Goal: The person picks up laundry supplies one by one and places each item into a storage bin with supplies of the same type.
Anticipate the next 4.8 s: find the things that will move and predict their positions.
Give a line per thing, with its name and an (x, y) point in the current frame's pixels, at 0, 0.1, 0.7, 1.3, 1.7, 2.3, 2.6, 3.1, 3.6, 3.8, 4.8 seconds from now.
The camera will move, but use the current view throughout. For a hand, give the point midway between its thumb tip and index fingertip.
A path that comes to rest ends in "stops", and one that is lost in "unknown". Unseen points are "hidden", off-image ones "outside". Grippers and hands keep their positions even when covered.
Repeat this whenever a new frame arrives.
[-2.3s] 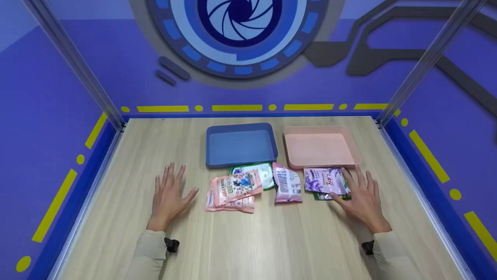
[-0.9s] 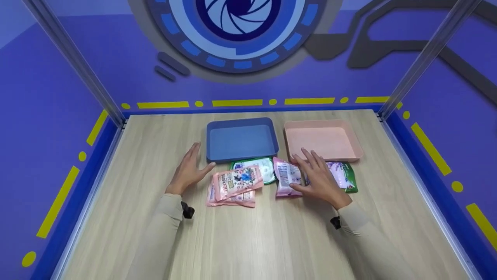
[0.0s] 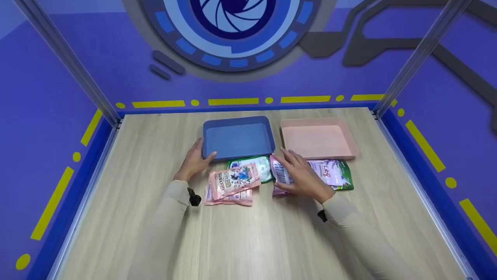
left hand: (212, 148) (212, 148) (214, 150) (218, 158) (216, 162) (216, 162) (215, 162) (217, 154) (217, 149) stops
right hand: (277, 173) (276, 173) (275, 174) (265, 175) (257, 176) (247, 179) (245, 183) stops

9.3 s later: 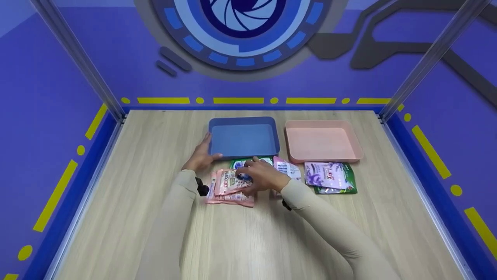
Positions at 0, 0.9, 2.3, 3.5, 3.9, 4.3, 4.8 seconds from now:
pink laundry packet with blue cartoon print: (239, 180) (243, 180) (249, 180) (254, 179) (254, 179) stops
right hand: (241, 187) (247, 188) (253, 187) (258, 185) (259, 185) (260, 185) (262, 183)

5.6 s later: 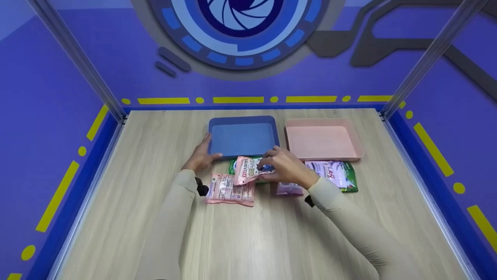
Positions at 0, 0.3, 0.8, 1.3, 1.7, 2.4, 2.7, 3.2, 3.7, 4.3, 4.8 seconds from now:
pink laundry packet with blue cartoon print: (257, 170) (257, 166) (257, 159) (257, 154) (255, 149) (255, 143) (255, 139) (256, 136) stops
right hand: (261, 176) (262, 172) (264, 165) (262, 160) (261, 156) (260, 150) (259, 145) (258, 143) (258, 141) stops

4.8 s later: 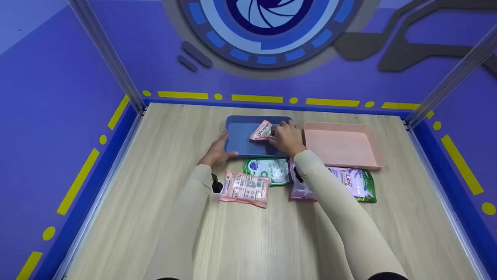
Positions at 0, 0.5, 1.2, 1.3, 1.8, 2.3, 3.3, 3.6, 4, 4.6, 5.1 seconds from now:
right hand: (273, 138) (272, 138) (270, 139) (270, 139) (270, 140) (271, 140) (270, 141) (270, 142) (269, 142) (267, 143) (264, 149)

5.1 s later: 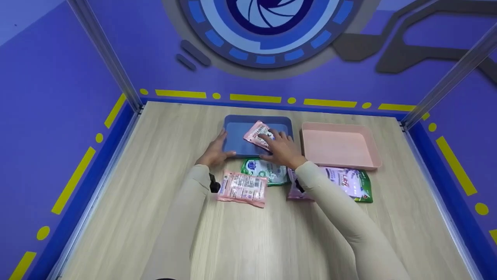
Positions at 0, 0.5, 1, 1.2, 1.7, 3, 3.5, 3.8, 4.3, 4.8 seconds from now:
right hand: (262, 149) (257, 156) (254, 163) (253, 166) (250, 173) (242, 188) (241, 196) stops

